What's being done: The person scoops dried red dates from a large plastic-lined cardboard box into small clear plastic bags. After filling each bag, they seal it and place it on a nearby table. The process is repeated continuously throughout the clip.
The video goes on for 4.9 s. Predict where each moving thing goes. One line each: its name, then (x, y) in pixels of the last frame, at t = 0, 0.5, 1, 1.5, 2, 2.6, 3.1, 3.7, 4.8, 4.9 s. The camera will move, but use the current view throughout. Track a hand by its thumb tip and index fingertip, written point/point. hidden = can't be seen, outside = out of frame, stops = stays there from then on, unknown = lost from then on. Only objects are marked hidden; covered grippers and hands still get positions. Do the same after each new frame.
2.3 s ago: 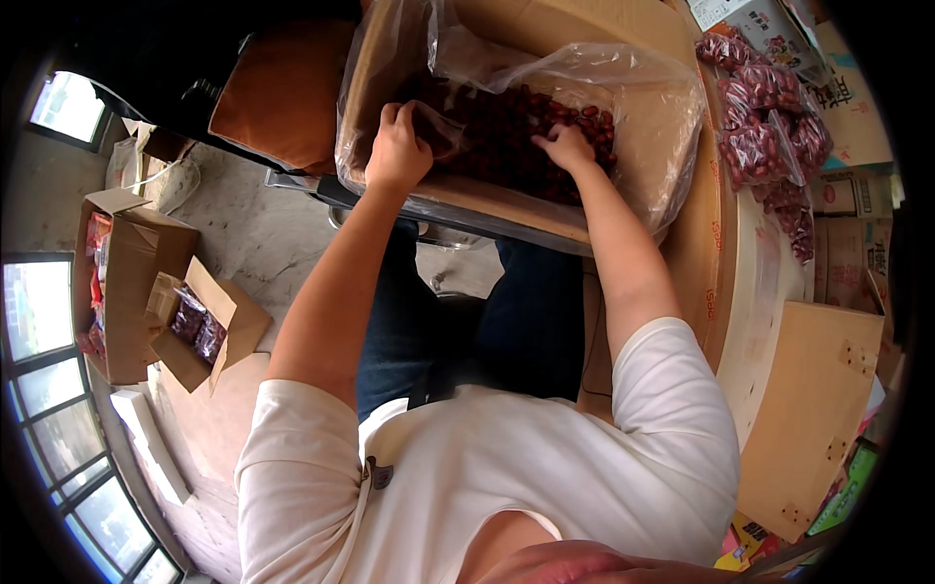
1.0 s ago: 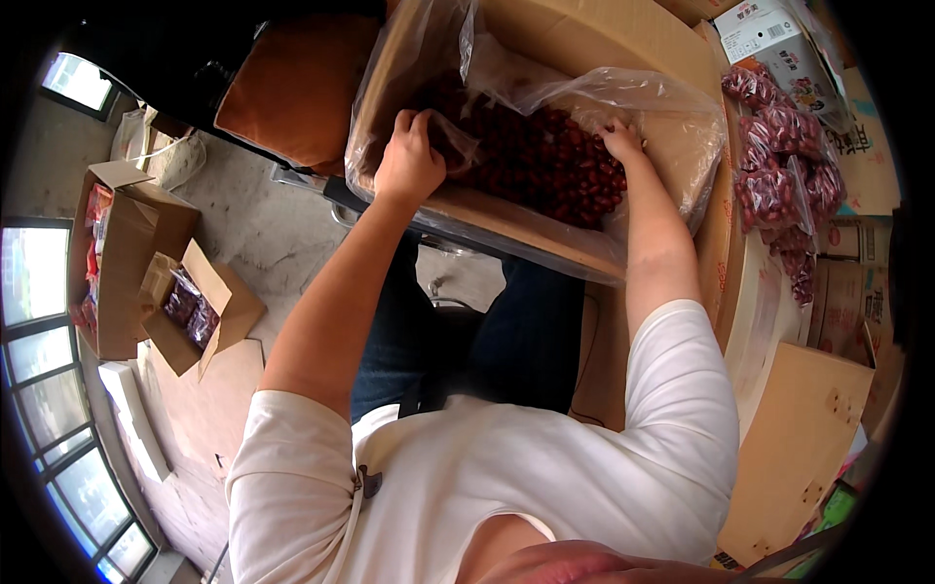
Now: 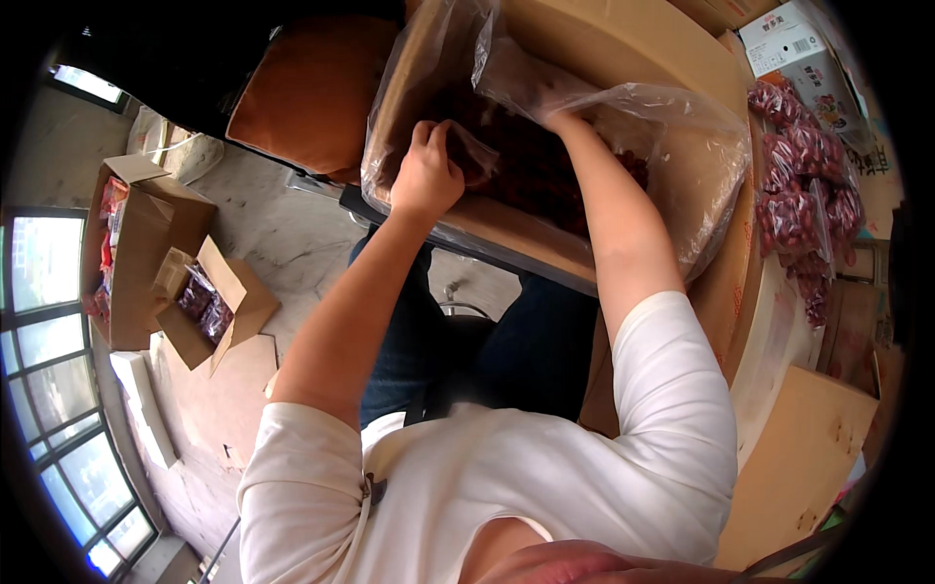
large clear plastic box liner: (584, 102) (583, 109) (580, 112) (574, 68) (594, 95) stops
right hand: (525, 101)/(535, 82) (513, 128)/(521, 96) (499, 106)/(502, 78) (547, 71)/(550, 74) (506, 121)/(497, 100) (522, 181)/(525, 147) (501, 192)/(517, 154) (500, 197)/(516, 151) (504, 204)/(512, 157) (503, 205)/(512, 156)

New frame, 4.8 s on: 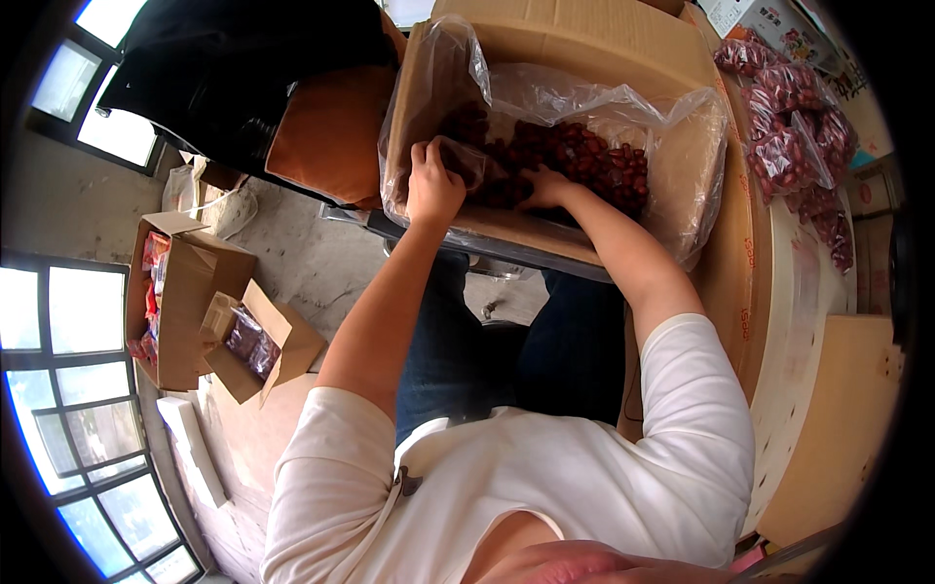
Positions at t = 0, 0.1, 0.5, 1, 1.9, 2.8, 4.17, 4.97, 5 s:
handful of dried red dates: hidden hidden hidden (536, 199) (472, 127) hidden hidden hidden hidden
right hand: (518, 214)/(519, 171) (518, 215)/(520, 170) (521, 215)/(518, 176) (522, 221)/(514, 185) (465, 125)/(460, 108) (475, 123)/(461, 129) (568, 218)/(564, 181) stops

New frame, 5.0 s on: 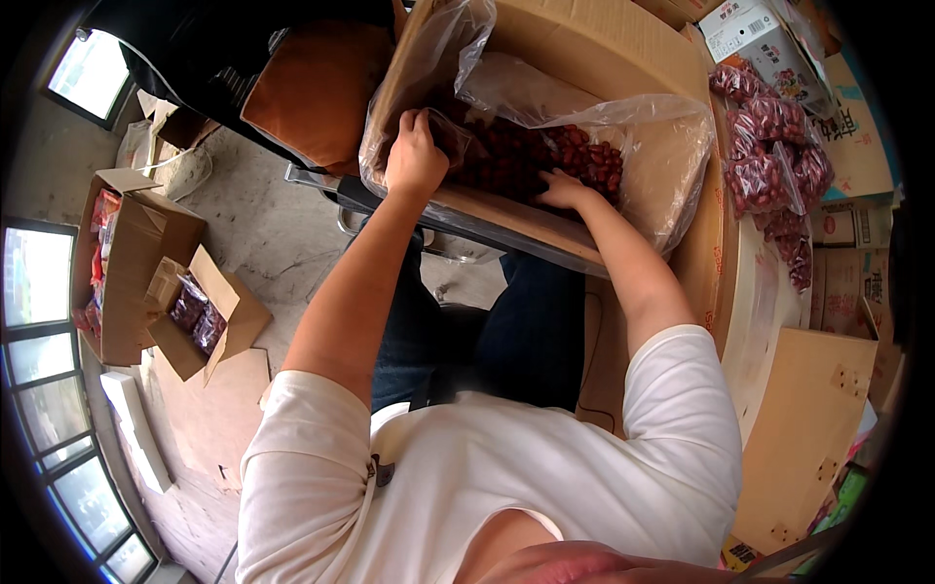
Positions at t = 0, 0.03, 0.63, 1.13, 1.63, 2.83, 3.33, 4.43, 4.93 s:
small clear zip bag: (450, 140) (449, 139) (453, 141) (452, 141) (453, 133) (452, 134) (454, 129) (464, 122) (461, 123)
handful of dried red dates: hidden hidden hidden hidden (554, 192) (466, 115) hidden hidden hidden
left hand: (427, 145)/(427, 111) (427, 145)/(428, 111) (431, 145)/(428, 110) (428, 145)/(431, 110) (431, 137)/(434, 102) (438, 135)/(435, 101) (432, 133)/(429, 96) (433, 132)/(441, 94) (434, 135)/(441, 99)
right hand: (533, 204)/(538, 171) (532, 203)/(538, 171) (534, 212)/(537, 178) (540, 219)/(536, 178) (552, 208)/(542, 181) (446, 95)/(448, 105) (462, 114)/(457, 101) (516, 141)/(507, 127) (544, 198)/(551, 167)

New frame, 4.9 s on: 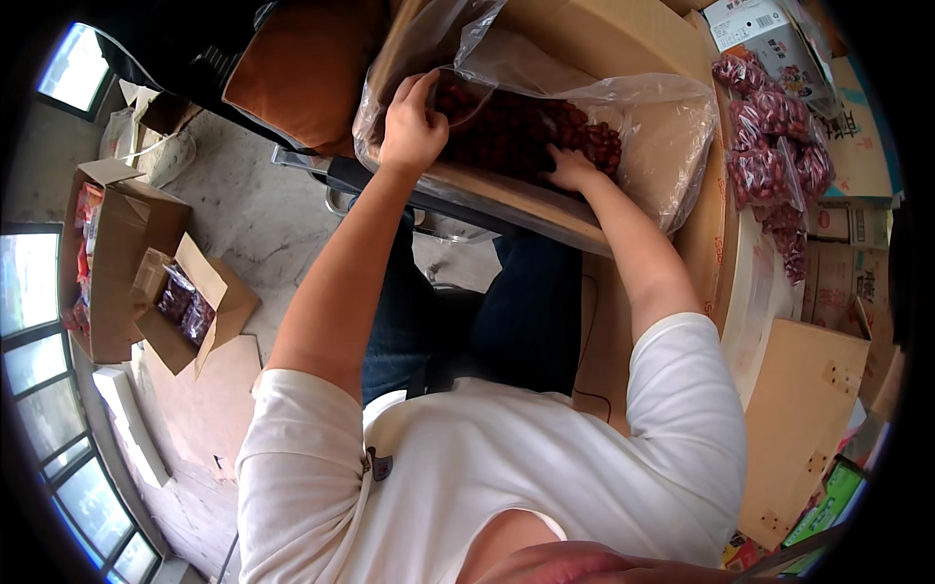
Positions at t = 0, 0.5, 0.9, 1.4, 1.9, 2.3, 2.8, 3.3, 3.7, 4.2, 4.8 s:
small clear zip bag: (459, 101) (462, 109) (462, 112) (461, 109) (466, 110) (460, 114) (459, 105) (470, 115) (476, 121) (479, 117) (497, 109)
handful of dried red dates: hidden hidden hidden (555, 178) (542, 127) (477, 100) hidden hidden hidden hidden hidden
left hand: (430, 113)/(438, 75) (429, 117)/(437, 81) (432, 119)/(439, 82) (430, 120)/(442, 78) (432, 117)/(443, 76) (436, 115)/(445, 77) (433, 113)/(442, 76) (438, 106)/(434, 89) (437, 111)/(433, 101) (438, 103)/(441, 86) (450, 97)/(453, 76)
right hand: (540, 178)/(547, 146) (535, 190)/(544, 163) (538, 193)/(542, 171) (541, 195)/(542, 169) (520, 133)/(523, 129) (454, 84)/(454, 93) (480, 81)/(469, 80) (504, 112)/(505, 116) (514, 120)/(516, 119) (522, 111)/(525, 110) (535, 97)/(539, 97)

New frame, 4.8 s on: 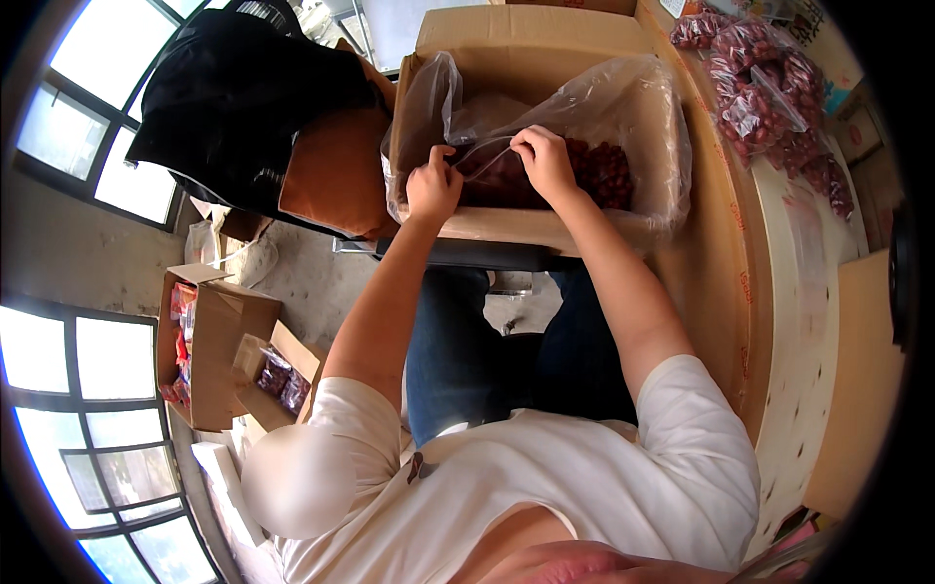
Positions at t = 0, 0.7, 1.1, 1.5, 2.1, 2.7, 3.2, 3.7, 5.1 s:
small clear zip bag: (491, 166) (522, 117) (504, 132) (508, 135) (502, 151) (506, 159) (506, 167) (505, 183) (505, 206)
left hand: (452, 169)/(448, 152) (479, 92)/(477, 78) (465, 129)/(459, 122) (498, 132)/(483, 122) (496, 148)/(489, 144) (500, 156)/(490, 152) (503, 159)/(494, 151) (501, 175)/(496, 171) (501, 201)/(495, 197)
right hand: (517, 145)/(519, 144) (551, 85)/(552, 84) (531, 111)/(531, 109) (522, 114)/(523, 111) (509, 135)/(507, 130) (510, 138)/(515, 136) (512, 148)/(517, 146) (510, 169)/(514, 165) (511, 194)/(515, 191)

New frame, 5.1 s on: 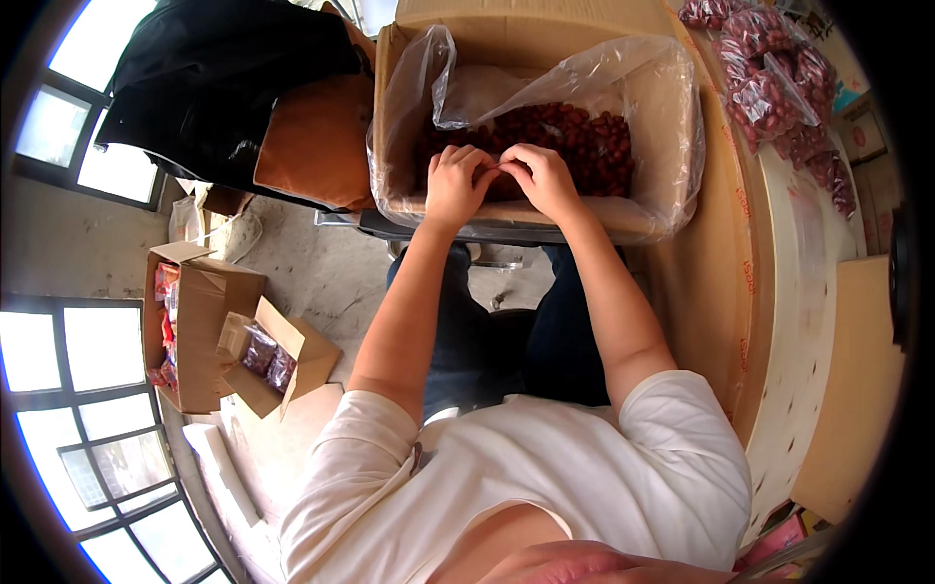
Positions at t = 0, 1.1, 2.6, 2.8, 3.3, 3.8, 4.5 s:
small clear zip bag: (500, 178) (503, 182) (504, 179) (504, 181) (504, 170) (517, 160) (518, 166)
left hand: (495, 172)/(489, 168) (497, 179)/(490, 170) (492, 175)/(488, 168) (492, 175)/(487, 168) (485, 165)/(480, 150) (483, 163)/(479, 157) (482, 166)/(478, 164)
right hand: (506, 165)/(510, 162) (509, 171)/(509, 166) (511, 166)/(514, 163) (510, 168)/(512, 164) (526, 148)/(526, 147) (553, 136)/(552, 136) (550, 138)/(550, 138)

